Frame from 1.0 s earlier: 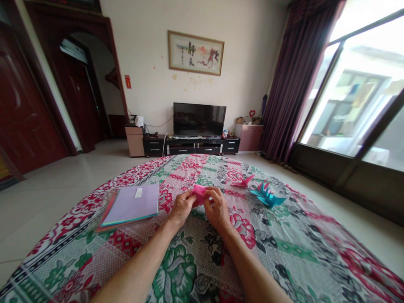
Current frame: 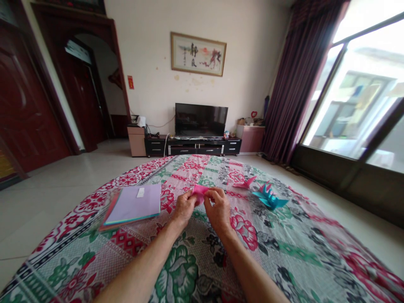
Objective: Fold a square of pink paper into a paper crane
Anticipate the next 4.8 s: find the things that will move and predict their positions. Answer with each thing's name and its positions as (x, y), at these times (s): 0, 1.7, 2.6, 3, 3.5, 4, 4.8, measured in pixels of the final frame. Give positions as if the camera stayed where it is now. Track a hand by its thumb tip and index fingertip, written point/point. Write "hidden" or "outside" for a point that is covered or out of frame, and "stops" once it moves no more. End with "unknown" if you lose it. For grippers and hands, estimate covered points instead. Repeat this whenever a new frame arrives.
partly folded pink paper: (201, 193) (201, 194) (206, 202) (203, 198) (201, 199) (198, 198) (197, 200)
left hand: (199, 195)/(201, 197) (200, 194)/(200, 198) (203, 195)/(206, 192) (199, 194)/(200, 201) (195, 192)/(196, 199) (194, 193)/(196, 196) (194, 187)/(196, 197)

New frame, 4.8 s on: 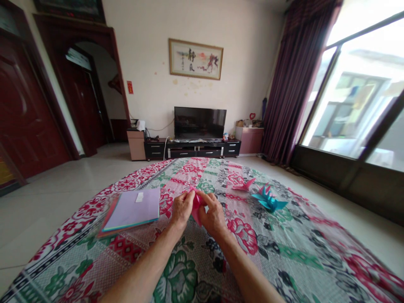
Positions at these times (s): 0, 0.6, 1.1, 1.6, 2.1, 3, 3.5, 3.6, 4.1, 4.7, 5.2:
left hand: (193, 191)/(195, 200) (192, 192)/(196, 199) (196, 197)/(198, 202) (196, 199)/(199, 202) (197, 196)/(198, 198) (197, 195)/(197, 197) (195, 195)/(195, 197) (196, 196)/(195, 198) (197, 198)/(195, 200) (197, 199)/(199, 199) (200, 194)/(202, 200)
right hand: (204, 207)/(196, 192) (203, 208)/(195, 192) (202, 207)/(197, 192) (198, 208)/(196, 191) (207, 203)/(201, 192) (205, 207)/(200, 201) (201, 206)/(198, 200) (200, 206)/(196, 199) (200, 206)/(197, 204) (200, 204)/(196, 200) (202, 201)/(199, 198)

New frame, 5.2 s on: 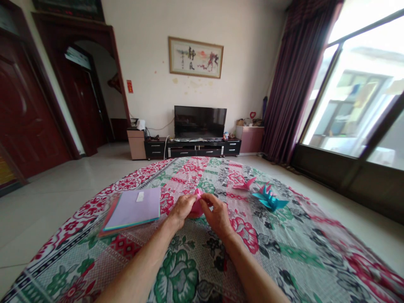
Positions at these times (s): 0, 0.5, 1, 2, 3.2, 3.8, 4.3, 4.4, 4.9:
partly folded pink paper: (197, 205) (199, 206) (200, 205) (197, 198) (198, 201) (197, 207) (197, 214) (196, 212) (201, 204)
left hand: (201, 194)/(203, 200) (203, 199)/(207, 199) (203, 198)/(207, 198) (193, 191)/(198, 195) (196, 192)/(198, 200) (196, 194)/(195, 203) (195, 196)/(194, 201) (195, 195)/(194, 199) (195, 193)/(196, 195)
right hand: (202, 201)/(199, 198) (205, 198)/(201, 197) (206, 197)/(204, 194) (207, 201)/(205, 199) (202, 200)/(201, 198) (200, 202)/(201, 206) (198, 208)/(201, 213) (198, 209)/(200, 214) (204, 203)/(204, 209)

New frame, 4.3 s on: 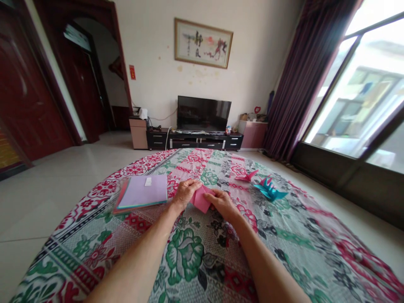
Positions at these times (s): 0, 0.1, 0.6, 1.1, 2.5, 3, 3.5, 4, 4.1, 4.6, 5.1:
partly folded pink paper: (203, 199) (202, 197) (206, 191) (206, 182) (213, 184) (212, 183) (213, 181) (212, 185) (212, 184) (213, 185) (211, 188)
left hand: (202, 183)/(200, 188) (201, 182)/(200, 186) (202, 180)/(201, 183) (203, 178)/(210, 183) (202, 179)/(205, 179) (208, 185)/(208, 188) (212, 186)/(213, 189) (207, 181)/(210, 186) (207, 181)/(209, 185) (205, 185)/(208, 185) (207, 188)/(207, 191)
right hand: (204, 194)/(206, 199) (204, 194)/(206, 200) (210, 189)/(209, 195) (207, 193)/(206, 190) (215, 185)/(214, 184) (215, 184)/(214, 182) (215, 183)/(214, 182) (214, 186)/(212, 181) (214, 186)/(213, 181) (215, 185)/(215, 182) (213, 189)/(214, 184)

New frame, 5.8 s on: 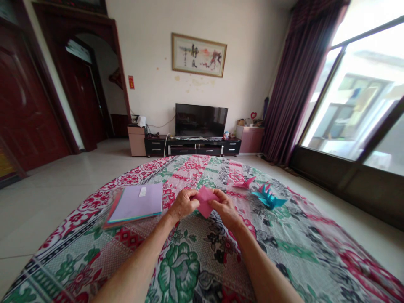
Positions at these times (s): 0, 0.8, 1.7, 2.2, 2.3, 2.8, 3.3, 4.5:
partly folded pink paper: (206, 201) (210, 206) (210, 206) (212, 212) (212, 211) (216, 197) (217, 196) (212, 199)
left hand: (197, 202)/(202, 204) (200, 208)/(204, 210) (199, 209)/(198, 213) (203, 215)/(206, 215) (205, 211)/(208, 207) (208, 195)/(208, 196) (210, 199)/(211, 196) (207, 196)/(210, 192)
right hand: (210, 202)/(209, 194) (214, 205)/(211, 204) (215, 206)/(211, 204) (214, 211)/(208, 203) (215, 208)/(209, 200) (218, 197)/(216, 191) (218, 195)/(217, 189) (213, 198)/(210, 189)

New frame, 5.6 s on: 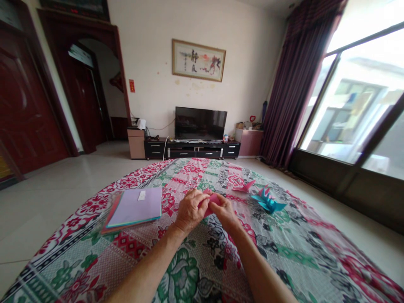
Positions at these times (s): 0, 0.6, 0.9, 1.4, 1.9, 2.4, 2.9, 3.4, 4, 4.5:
partly folded pink paper: (211, 202) (210, 205) (212, 203) (211, 204) (212, 204) (211, 204) (200, 187) (204, 193) (200, 194) (195, 190)
left hand: (208, 199)/(211, 197) (203, 193)/(207, 189) (203, 191)/(203, 185) (205, 196)/(205, 199) (207, 197)/(211, 209) (208, 196)/(219, 208) (198, 189)/(198, 193) (197, 190)/(200, 193) (200, 203)/(200, 198) (199, 201)/(199, 197)
right hand: (209, 204)/(205, 197) (211, 203)/(208, 199) (215, 202)/(213, 198) (214, 203)/(212, 198) (215, 202)/(212, 198) (214, 202)/(211, 196) (210, 197)/(212, 191) (204, 202)/(204, 196) (208, 198)/(206, 195) (207, 193)/(210, 192)

